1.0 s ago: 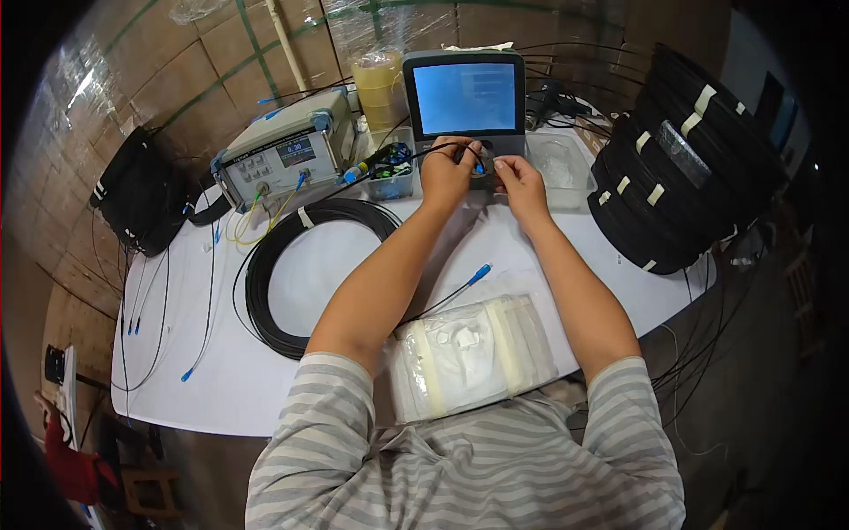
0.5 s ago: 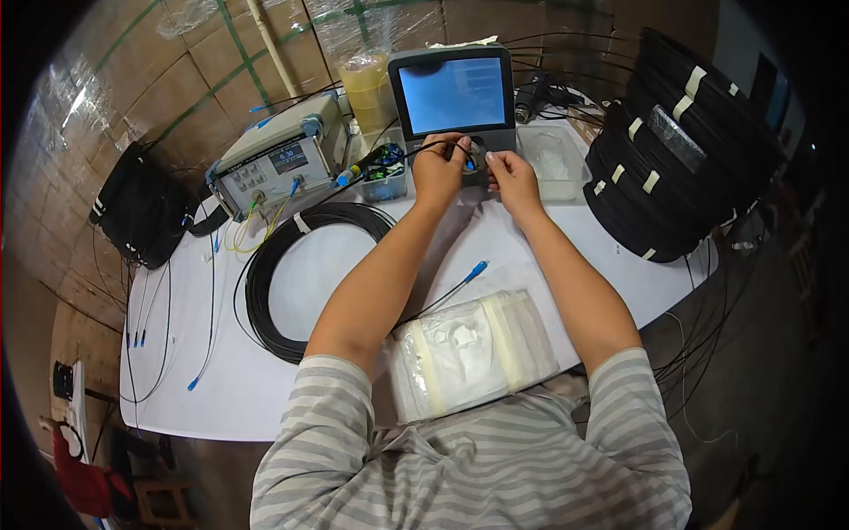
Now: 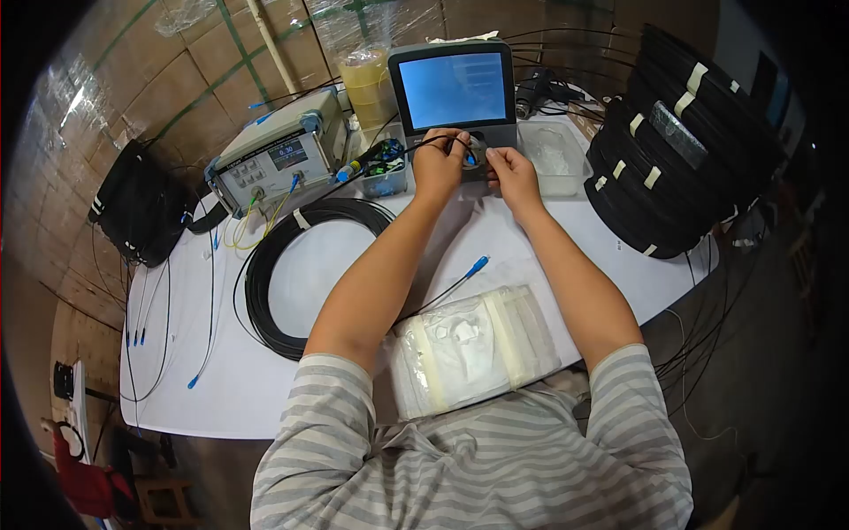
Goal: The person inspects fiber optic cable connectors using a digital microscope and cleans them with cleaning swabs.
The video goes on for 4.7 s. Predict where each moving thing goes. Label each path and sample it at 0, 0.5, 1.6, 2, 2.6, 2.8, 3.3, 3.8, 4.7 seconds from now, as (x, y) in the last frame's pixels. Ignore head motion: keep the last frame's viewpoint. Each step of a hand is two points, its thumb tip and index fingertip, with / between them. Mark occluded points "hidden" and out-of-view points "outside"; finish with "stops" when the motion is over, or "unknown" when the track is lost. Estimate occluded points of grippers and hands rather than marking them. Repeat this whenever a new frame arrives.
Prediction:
right hand: (488, 149)/(484, 158) (488, 149)/(484, 159) (490, 150)/(484, 154) (489, 150)/(484, 154) (490, 150)/(484, 154) (490, 150)/(485, 155) (490, 149)/(484, 155) (470, 175)/(480, 143) (465, 168)/(473, 138)

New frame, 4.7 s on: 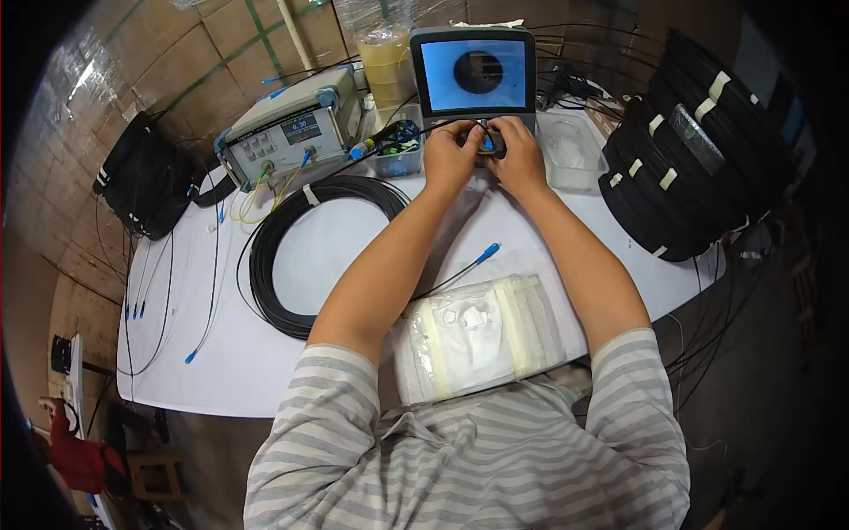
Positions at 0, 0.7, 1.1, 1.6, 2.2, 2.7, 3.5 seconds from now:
right hand: (482, 153)/(492, 123) (487, 158)/(495, 124) (489, 162)/(493, 124) (489, 164)/(491, 123) (511, 138)/(509, 136) (509, 136)/(509, 140) (485, 153)/(493, 141)

